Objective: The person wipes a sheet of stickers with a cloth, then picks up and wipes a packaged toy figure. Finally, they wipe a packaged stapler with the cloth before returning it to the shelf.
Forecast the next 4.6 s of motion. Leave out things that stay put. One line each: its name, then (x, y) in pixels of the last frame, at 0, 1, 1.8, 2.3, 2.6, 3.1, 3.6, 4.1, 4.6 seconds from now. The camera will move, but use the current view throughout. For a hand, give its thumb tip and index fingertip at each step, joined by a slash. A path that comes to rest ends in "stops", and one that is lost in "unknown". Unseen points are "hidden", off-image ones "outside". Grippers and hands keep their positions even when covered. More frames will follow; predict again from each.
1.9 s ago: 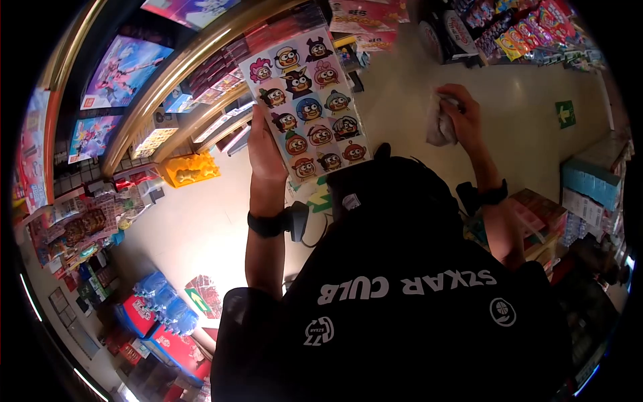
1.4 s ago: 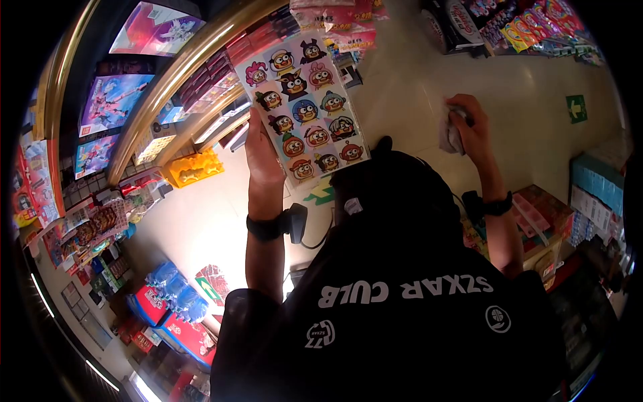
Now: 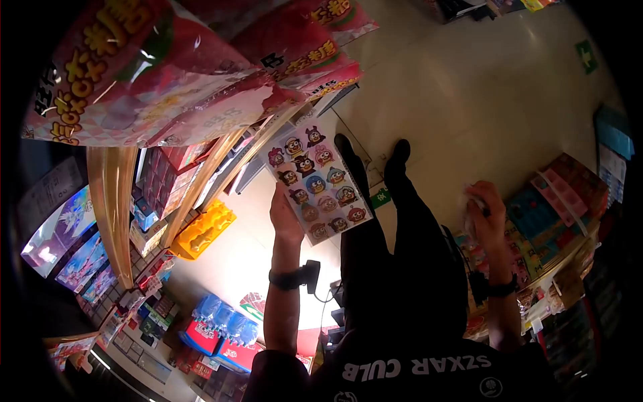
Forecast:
cartoon sticker sheet: (314, 182) (303, 134) hidden hidden hidden hidden hidden hidden hidden
white cleaning cloth: (470, 213) (471, 211) (459, 221) (455, 214) (456, 213) (452, 213) (441, 211) stops
left hand: (278, 183)/(295, 168) (281, 134)/(293, 128) (290, 75)/(293, 75) (290, 76)/(291, 77) (284, 83)/(284, 85) (279, 87)/(276, 89) (276, 84)/(270, 85) (275, 86)/(266, 89) (271, 90)/(260, 94)
right hand: (477, 200)/(472, 193) (479, 200)/(476, 193) (468, 218)/(468, 210) (465, 211)/(465, 203) (465, 210)/(466, 201) (460, 211)/(461, 202) (447, 210)/(449, 201) stops

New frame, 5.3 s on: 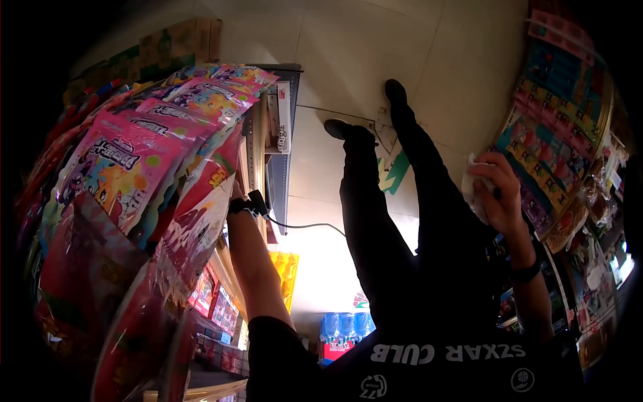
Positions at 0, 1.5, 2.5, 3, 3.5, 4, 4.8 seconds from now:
white cleaning cloth: (474, 188) hidden outside outside outside outside hidden
left hand: (219, 156)/(221, 167) outside outside outside outside outside outside

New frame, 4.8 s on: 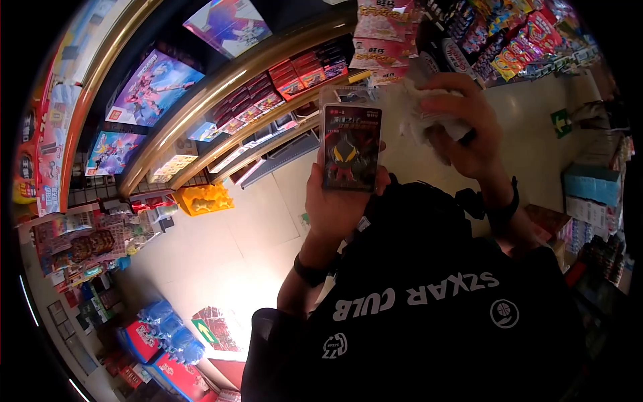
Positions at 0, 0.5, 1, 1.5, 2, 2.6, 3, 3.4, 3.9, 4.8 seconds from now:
white cleaning cloth: (429, 114) (430, 92) (348, 132) (301, 172) (379, 176) (466, 186) (489, 180) (413, 174) (325, 135) (225, 164)
toy figure in clear blister pack: (351, 142) (403, 141) (338, 156) (312, 159) (343, 182) (428, 198) (427, 198) (396, 184) (264, 176) (215, 187)
left hand: (306, 159)/(356, 130) (384, 152)/(398, 126) (311, 161)/(334, 139) (306, 177)/(321, 169) (349, 184)/(338, 168) (447, 219)/(421, 186) (448, 222)/(423, 194) (410, 211)/(395, 181) (282, 195)/(264, 174) (227, 205)/(218, 191)
right hand: (433, 130)/(424, 106) (434, 113)/(425, 96) (361, 149)/(336, 132) (319, 183)/(293, 172) (376, 179)/(361, 162) (458, 190)/(457, 175) (487, 185)/(497, 175) (417, 204)/(417, 198) (339, 144)/(315, 132) (239, 169)/(213, 166)

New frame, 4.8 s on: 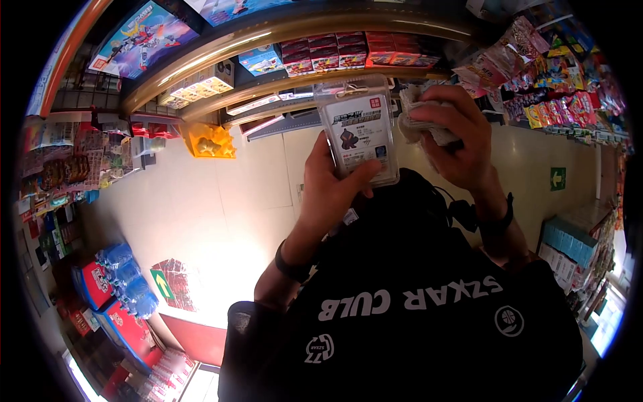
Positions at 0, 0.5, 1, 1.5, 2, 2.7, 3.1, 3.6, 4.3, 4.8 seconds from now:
white cleaning cloth: (424, 117) (470, 102) (540, 98) (524, 84) (477, 73) (396, 60) (381, 72) (428, 68) (531, 76) (520, 82)
toy figure in clear blister pack: (359, 133) (402, 116) (483, 103) (461, 94) (380, 108) (324, 133) (321, 133) (351, 122) (466, 90) (467, 95)
left hand: (376, 163)/(356, 138) (420, 143)/(398, 119) (496, 128)/(477, 104) (477, 123)/(456, 99) (397, 138)/(381, 111) (337, 160)/(323, 134) (332, 159)/(319, 133) (364, 150)/(349, 124) (481, 112)/(464, 93) (484, 118)/(463, 94)
right hand: (429, 131)/(418, 112) (471, 117)/(470, 98) (535, 110)/(540, 96) (522, 96)/(526, 80) (468, 87)/(481, 55) (403, 78)/(375, 46) (395, 93)/(360, 67) (435, 86)/(415, 63) (531, 91)/(531, 74) (524, 97)/(520, 80)

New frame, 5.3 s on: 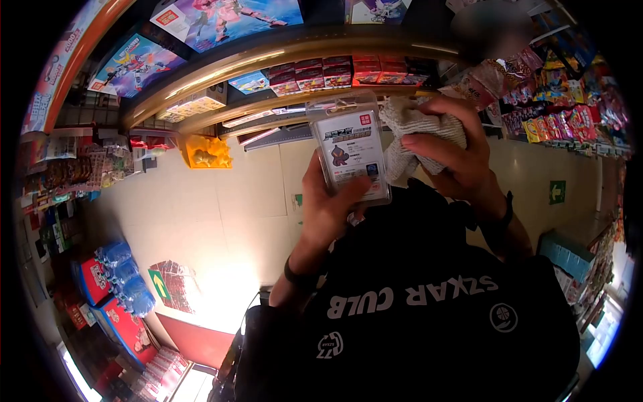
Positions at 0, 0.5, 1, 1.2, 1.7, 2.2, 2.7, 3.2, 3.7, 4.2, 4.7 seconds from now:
white cleaning cloth: (419, 134) (378, 151) (405, 139) (458, 138) (509, 144) (506, 138) (443, 159) (396, 176) (342, 180) (409, 209) (540, 212)
toy figure in clear blister pack: (350, 150) (312, 155) (377, 152) (407, 149) (463, 163) (447, 144) (383, 140) (338, 151) (304, 171) (358, 191) (484, 198)
left hand: (365, 178)/(349, 146) (323, 181)/(312, 153) (383, 185)/(375, 148) (413, 173)/(405, 137) (466, 153)/(455, 134) (432, 135)/(448, 118) (374, 147)/(385, 131) (325, 158)/(334, 147) (301, 184)/(304, 175) (326, 193)/(362, 169) (475, 200)/(479, 184)
right hand: (436, 153)/(406, 140) (381, 164)/(362, 152) (406, 160)/(396, 150) (454, 155)/(456, 146) (505, 155)/(513, 147) (507, 156)/(507, 139) (442, 171)/(435, 160) (396, 191)/(376, 180) (351, 191)/(326, 183) (408, 219)/(398, 221) (526, 216)/(538, 214)

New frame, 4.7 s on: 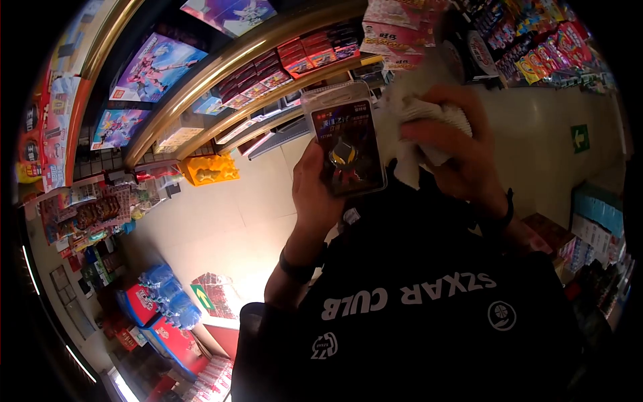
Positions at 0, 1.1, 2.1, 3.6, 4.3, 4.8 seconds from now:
white cleaning cloth: (427, 131) (507, 125) (353, 145) (410, 177) (403, 173) (401, 173)
toy figure in clear blister pack: (347, 142) (427, 156) (314, 177) (323, 90) (305, 92) (294, 94)
left hand: (319, 149)/(338, 128) (390, 156)/(415, 133) (291, 164)/(304, 163) (321, 89)/(323, 88) (295, 80)/(296, 78) (296, 93)/(288, 90)
right hand: (418, 145)/(399, 133) (505, 134)/(508, 110) (355, 149)/(343, 121) (412, 180)/(417, 172) (406, 178)/(410, 169) (403, 178)/(408, 169)

